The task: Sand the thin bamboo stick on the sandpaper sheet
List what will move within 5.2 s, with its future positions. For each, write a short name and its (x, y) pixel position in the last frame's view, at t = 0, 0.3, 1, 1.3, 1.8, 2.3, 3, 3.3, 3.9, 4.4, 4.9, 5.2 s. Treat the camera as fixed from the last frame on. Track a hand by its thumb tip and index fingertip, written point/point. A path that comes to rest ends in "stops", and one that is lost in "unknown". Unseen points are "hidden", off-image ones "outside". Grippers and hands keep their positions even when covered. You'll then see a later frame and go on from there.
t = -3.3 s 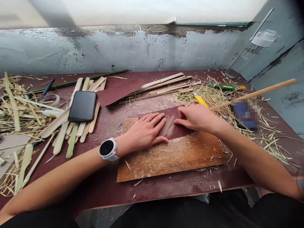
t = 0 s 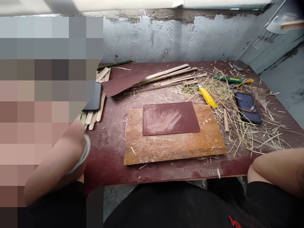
long thin bamboo stick: hidden hidden (245, 99) (236, 106) (239, 100) (239, 116) (240, 127) (239, 126) (237, 126) (244, 125) (253, 120) (250, 120)

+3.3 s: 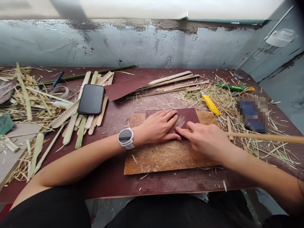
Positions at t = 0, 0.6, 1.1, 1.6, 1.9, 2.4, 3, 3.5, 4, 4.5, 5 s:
long thin bamboo stick: (245, 135) (243, 134) (251, 133) (259, 128) (257, 129) (258, 126) (261, 129) (258, 130) (253, 138) (253, 133) (255, 128)

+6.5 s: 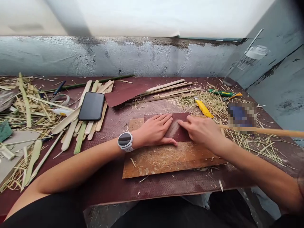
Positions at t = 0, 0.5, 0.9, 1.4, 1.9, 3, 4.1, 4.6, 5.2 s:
long thin bamboo stick: (245, 129) (243, 126) (242, 132) (242, 125) (239, 119) (238, 119) (242, 124) (244, 121) (245, 117)
left hand: (177, 148)/(173, 119) (176, 148)/(173, 119) (178, 146)/(173, 119) (175, 131)/(182, 128) (173, 131)/(181, 130) (172, 131)/(177, 130) (175, 144)/(175, 124) (176, 145)/(174, 120) (175, 146)/(175, 119)
right hand: (187, 132)/(179, 128) (184, 131)/(177, 127) (185, 123)/(181, 120) (184, 131)/(183, 128) (185, 130)/(186, 130) (182, 132)/(181, 126) (183, 132)/(176, 129) (190, 133)/(185, 134) (186, 132)/(178, 131)

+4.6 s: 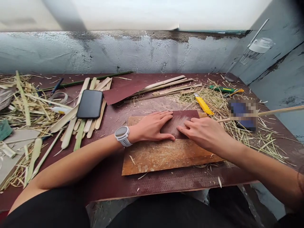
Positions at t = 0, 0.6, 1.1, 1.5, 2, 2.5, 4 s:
long thin bamboo stick: (245, 117) (245, 113) (235, 121) (246, 113) (248, 112) (246, 114) (251, 110)
right hand: (189, 130)/(184, 131) (185, 129)/(177, 128) (173, 127)/(170, 123) (186, 129)/(179, 129) (189, 130)/(181, 130) (182, 127)/(174, 124) (187, 129)/(180, 128)

